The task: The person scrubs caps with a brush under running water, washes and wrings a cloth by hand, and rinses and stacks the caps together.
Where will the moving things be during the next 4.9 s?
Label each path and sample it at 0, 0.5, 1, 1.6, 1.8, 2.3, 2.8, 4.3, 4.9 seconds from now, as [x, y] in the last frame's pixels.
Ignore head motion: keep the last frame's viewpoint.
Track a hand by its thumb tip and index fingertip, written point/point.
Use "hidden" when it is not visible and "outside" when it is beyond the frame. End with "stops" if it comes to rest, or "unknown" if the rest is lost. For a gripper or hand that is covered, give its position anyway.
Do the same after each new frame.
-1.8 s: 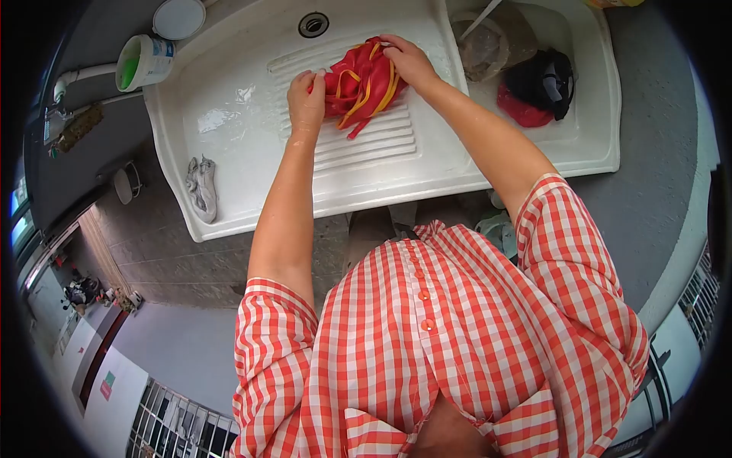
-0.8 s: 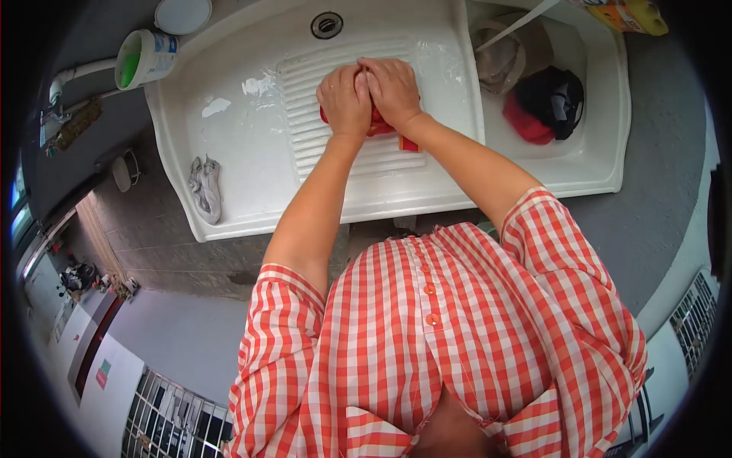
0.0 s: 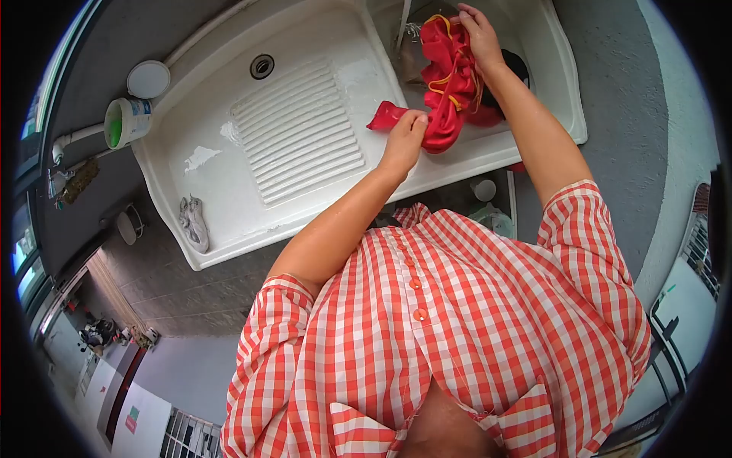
red cloth with yellow trim: [446, 82] [418, 117] [412, 74] [450, 94] [477, 76] [444, 40] [400, 66] [341, 118] [351, 104]
left hand: [423, 118]/[426, 120] [336, 124]/[326, 104] [323, 139]/[315, 119] [330, 125]/[320, 108] [373, 99]/[358, 73] [359, 24]/[364, 22] [309, 69]/[289, 54] [328, 103]/[344, 94] [312, 95]/[321, 85]
right hand: [462, 14]/[459, 5] [423, 136]/[413, 114] [420, 73]/[433, 52] [475, 59]/[456, 63] [504, 27]/[472, 31] [533, 22]/[536, 20] [504, 58]/[505, 43] [305, 142]/[309, 120] [383, 72]/[371, 87]

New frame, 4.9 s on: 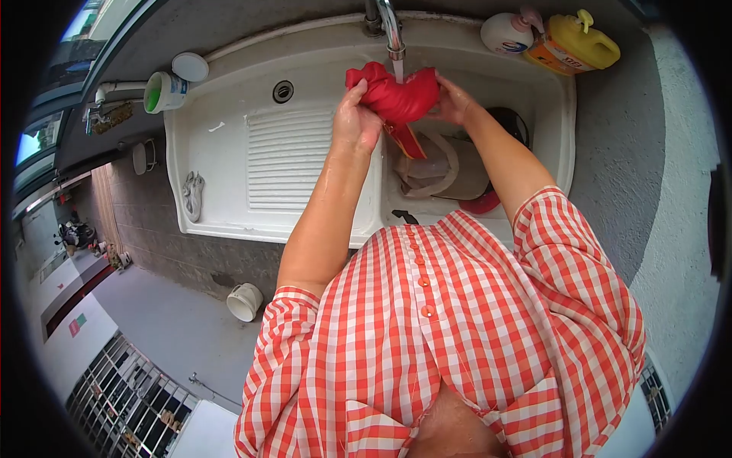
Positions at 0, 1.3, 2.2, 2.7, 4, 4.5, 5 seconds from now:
red cloth with yellow trim: [396, 96] [358, 113] [385, 105] [413, 84] [445, 153] [405, 113] [383, 175]
left hand: [361, 81]/[370, 72] [337, 93]/[359, 87] [353, 94]/[374, 99] [397, 77]/[400, 69] [486, 191]/[472, 181] [422, 109]/[401, 116] [434, 232]/[437, 225]
right hand: [433, 70]/[416, 81] [354, 134]/[364, 112] [394, 71]/[393, 68] [425, 62]/[425, 59] [426, 106]/[387, 93] [408, 65]/[378, 77] [315, 157]/[361, 158]

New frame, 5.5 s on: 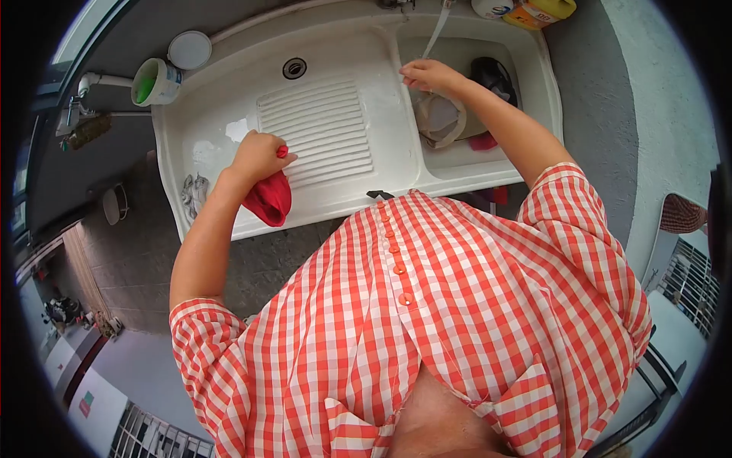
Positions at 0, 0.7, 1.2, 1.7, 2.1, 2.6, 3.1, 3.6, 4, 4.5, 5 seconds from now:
red cloth with yellow trim: [269, 195] [230, 180] stops
beige cap: [444, 119] [438, 89] [369, 91] [385, 73] [362, 99] [283, 84] stops
black cap: [492, 80] [492, 80] [492, 80] [492, 80] [492, 80] [492, 80] [460, 56] [402, 56] [378, 57] [354, 115] [354, 115]
red cap with white lettering: [483, 141] [483, 141] [483, 141] [483, 141] [483, 141] [483, 141] [483, 141] [483, 141] [483, 141] [465, 58] [395, 42]
left hand: [296, 160]/[282, 155] [380, 130]/[379, 122] [385, 58]/[400, 61] [400, 44]/[407, 43] [337, 67]/[354, 61] [234, 151]/[237, 151] [402, 103]/[381, 70] [376, 39]/[379, 41] [322, 55]/[326, 57] [321, 89]/[317, 85] [339, 36]/[340, 32]
right hand: [408, 71]/[405, 75] [453, 90]/[449, 97] [404, 127]/[397, 109] [430, 71]/[411, 80] [412, 39]/[391, 43] [501, 128]/[498, 134] [478, 44]/[462, 41] [443, 55]/[432, 55] [460, 140]/[456, 152] [448, 65]/[439, 65] [403, 28]/[407, 21]

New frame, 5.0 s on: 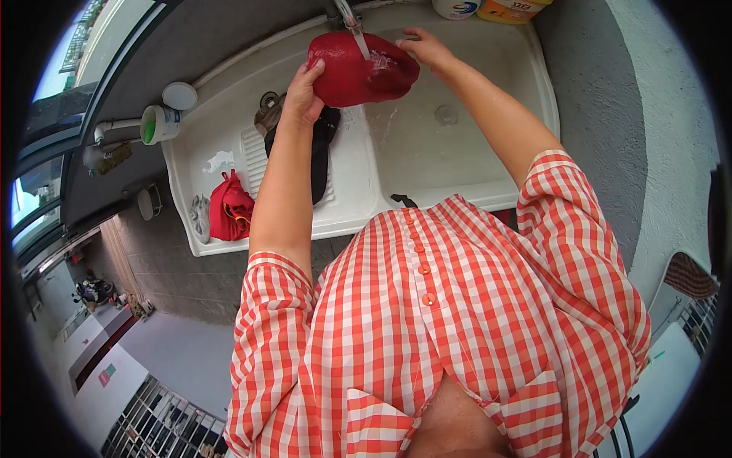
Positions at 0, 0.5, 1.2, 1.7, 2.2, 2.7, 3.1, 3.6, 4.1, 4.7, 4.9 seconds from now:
beige cap: [269, 114] [269, 114] [269, 114] [269, 114] [269, 114] [269, 114] [269, 114] [390, 104] [395, 103] [384, 153] hidden
black cap: [319, 155] [319, 155] [319, 155] [319, 155] [319, 155] [319, 155] [317, 70] [376, 64] [388, 73] [401, 83] [320, 45]
red cap with white lettering: [361, 69] [348, 89] [399, 48] [295, 110] [255, 153] [290, 169] [237, 118] [338, 94] [332, 57] [357, 114] [338, 104]
chrome faucet: [344, 14] [344, 14] [344, 14] [369, 22] [339, 28] outside stops
left hand: [321, 60]/[325, 53] [292, 96]/[301, 82] [413, 58]/[422, 46] [270, 152]/[268, 136] [237, 201]/[233, 187] [292, 200]/[295, 200] [230, 115]/[246, 94] [336, 103]/[350, 95] [322, 79]/[339, 74] [345, 130]/[356, 125] [321, 117]/[329, 106]
right hand: [392, 42]/[400, 33] [379, 42]/[353, 49] [463, 59]/[465, 60] [373, 43]/[362, 29] [375, 38]/[377, 30] [390, 130]/[388, 132] [410, 139]/[406, 142] [405, 106]/[406, 113] [424, 120]/[422, 108] [400, 136]/[394, 130] [424, 95]/[391, 112]

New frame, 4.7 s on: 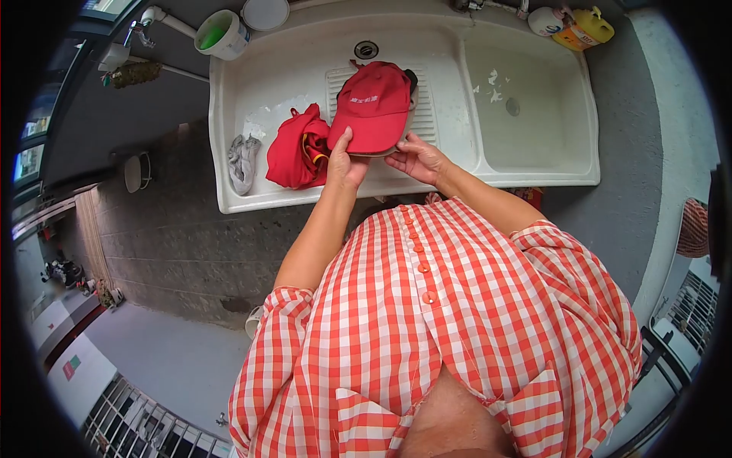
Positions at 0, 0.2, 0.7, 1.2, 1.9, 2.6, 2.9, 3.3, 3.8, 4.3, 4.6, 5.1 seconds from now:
beige cap: [383, 152] hidden hidden hidden hidden hidden hidden [261, 111] [248, 192] [255, 180] [250, 152] hidden
black cap: [409, 85] [341, 33] [361, 35] [372, 107] [299, 74] [333, 102] [337, 105] [255, 217] [247, 307] [254, 296] [248, 278] [283, 347]
red cap with white lettering: [372, 108] [360, 90] [380, 98] [393, 119] [352, 103] [358, 111] [262, 169] [255, 226] [268, 301] [274, 291] [262, 299] [243, 347]
left hand: [347, 125]/[357, 121] [328, 107]/[336, 98] [338, 137]/[349, 124] [393, 157]/[386, 132] [321, 147]/[319, 120] [345, 164]/[339, 130] [238, 240]/[229, 206] [268, 233]/[257, 220] [217, 301]/[214, 299] [241, 295]/[239, 290] [226, 312]/[219, 306] [217, 366]/[212, 363]
right hand: [401, 137]/[394, 131] [430, 99]/[394, 112] [427, 33]/[404, 33] [364, 102]/[369, 101] [392, 29]/[377, 35] [355, 54]/[343, 65] [326, 90]/[308, 95] [252, 186]/[229, 176] [244, 276]/[223, 254] [242, 260]/[227, 246] [230, 225]/[221, 211] [279, 333]/[235, 314]

